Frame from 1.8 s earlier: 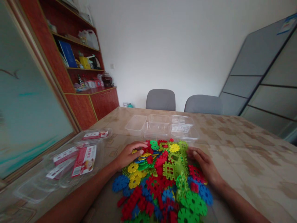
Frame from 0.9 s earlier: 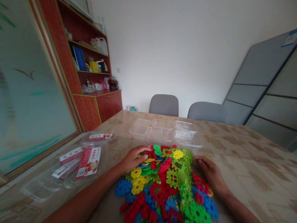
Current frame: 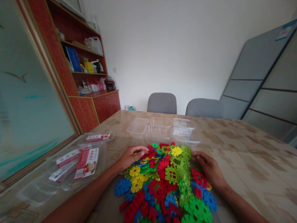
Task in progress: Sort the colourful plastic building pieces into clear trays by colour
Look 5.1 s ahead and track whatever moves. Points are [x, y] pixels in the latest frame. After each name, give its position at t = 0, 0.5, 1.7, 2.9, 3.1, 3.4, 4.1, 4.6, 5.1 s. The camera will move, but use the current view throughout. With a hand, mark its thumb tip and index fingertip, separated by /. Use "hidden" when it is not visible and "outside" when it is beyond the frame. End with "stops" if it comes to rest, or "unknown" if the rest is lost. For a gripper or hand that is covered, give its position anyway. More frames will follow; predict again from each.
bunch of yellow flower-shaped pieces: [135, 172] [135, 172] [133, 173] [137, 155] [138, 155] [137, 154] [136, 158] [134, 148] [137, 155]
left hand: [146, 152]/[149, 152] [146, 152]/[149, 151] [131, 179]/[138, 162] [137, 153]/[136, 154] [138, 161]/[138, 155] [136, 157]/[136, 155] [134, 163]/[139, 156] [136, 155]/[139, 151] [140, 161]/[139, 156]
right hand: [196, 156]/[192, 155] [191, 161]/[185, 162] [186, 164]/[183, 164] [186, 163]/[183, 164] [186, 164]/[184, 165] [186, 164]/[184, 165] [186, 163]/[183, 164] [186, 163]/[184, 165] [189, 160]/[185, 160]

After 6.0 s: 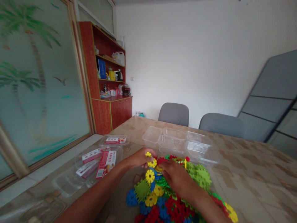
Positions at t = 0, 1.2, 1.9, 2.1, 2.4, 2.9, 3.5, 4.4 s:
bunch of yellow flower-shaped pieces: [150, 158] [150, 162] [157, 161] [157, 163] [156, 159] [167, 163] [154, 143] [153, 141]
left hand: [157, 159]/[156, 158] [159, 168]/[159, 168] [166, 168]/[165, 164] [167, 169]/[166, 168] [163, 163]/[164, 163] [168, 167]/[167, 165] [158, 143]/[156, 144] [155, 132]/[153, 130]
right hand: [164, 171]/[158, 173] [167, 176]/[174, 180] [167, 162]/[168, 168] [166, 161]/[169, 166] [169, 165]/[170, 170] [167, 158]/[168, 162] [175, 150]/[175, 152] [179, 151]/[178, 155]

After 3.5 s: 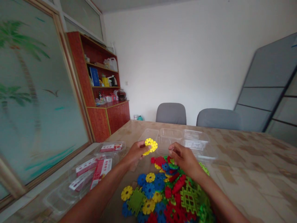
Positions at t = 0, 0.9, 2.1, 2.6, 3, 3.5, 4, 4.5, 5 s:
bunch of blue flower-shaped pieces: [148, 181] [148, 181] [148, 181] [149, 185] [148, 185] [148, 186] [146, 186] [152, 183] [154, 171]
left hand: [153, 145]/[153, 146] [151, 134]/[150, 132] [140, 192]/[144, 176] [147, 195]/[150, 178] [144, 193]/[148, 179] [148, 185]/[146, 181] [146, 188]/[144, 185] [148, 202]/[146, 188] [152, 183]/[154, 177]
right hand: [170, 151]/[170, 153] [175, 151]/[174, 156] [185, 198]/[179, 194] [185, 206]/[184, 207] [181, 195]/[182, 202] [173, 197]/[168, 196] [171, 184]/[168, 185] [158, 186]/[155, 174] [165, 173]/[165, 176]

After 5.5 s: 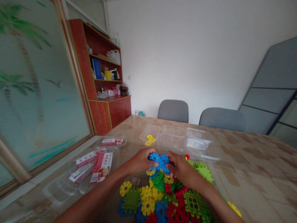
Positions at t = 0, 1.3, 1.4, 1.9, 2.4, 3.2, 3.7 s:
bunch of blue flower-shaped pieces: [159, 161] [171, 146] stops
left hand: [159, 166]/[156, 160] [152, 157]/[156, 153] [153, 161]/[159, 153] [152, 177]/[154, 172] [150, 184]/[152, 175] [150, 181]/[157, 177] [147, 189]/[151, 178]
right hand: [168, 166]/[166, 166] [170, 163]/[165, 167] [170, 166]/[164, 169] [171, 176]/[168, 179] [170, 197]/[167, 186] [179, 176]/[173, 180] [178, 181]/[175, 183]

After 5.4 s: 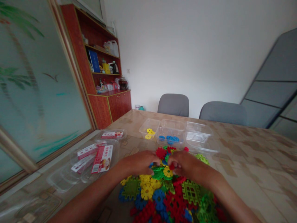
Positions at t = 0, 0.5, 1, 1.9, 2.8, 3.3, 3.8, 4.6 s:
bunch of green flower-shaped pieces: hidden [157, 172] [155, 169] [154, 178] [153, 156] [154, 158] [152, 159] [154, 165]
bunch of green flower-shaped pieces: hidden hidden hidden hidden [163, 159] [166, 165] [164, 167] [167, 168]
left hand: [152, 176]/[159, 169] [156, 185]/[160, 172] [153, 181]/[159, 172] [150, 191]/[156, 178] [153, 160]/[156, 159] [159, 163]/[160, 161] [152, 164]/[156, 163] [158, 184]/[160, 171]
right hand: [174, 171]/[170, 169] [170, 168]/[167, 167] [171, 172]/[164, 163] [173, 180]/[166, 171] [164, 158]/[170, 165] [165, 159]/[168, 164] [167, 165]/[164, 168] [171, 173]/[165, 166]

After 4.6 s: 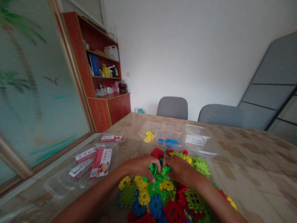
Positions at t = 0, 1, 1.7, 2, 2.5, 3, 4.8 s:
bunch of green flower-shaped pieces: [154, 169] [153, 163] [155, 155] [155, 153] [154, 150] [161, 130] [167, 133]
bunch of green flower-shaped pieces: [166, 172] [162, 167] [164, 161] [166, 157] [181, 130] [170, 130] [170, 130]
left hand: [157, 188]/[159, 175] [155, 173]/[156, 170] [158, 160]/[159, 160] [161, 156]/[158, 157] [160, 145]/[158, 148] [164, 125]/[164, 127] [136, 191]/[147, 174]
right hand: [170, 177]/[164, 170] [166, 173]/[163, 174] [167, 165]/[164, 167] [171, 162]/[168, 163] [180, 130]/[181, 133] [177, 122]/[177, 121] [181, 198]/[170, 181]

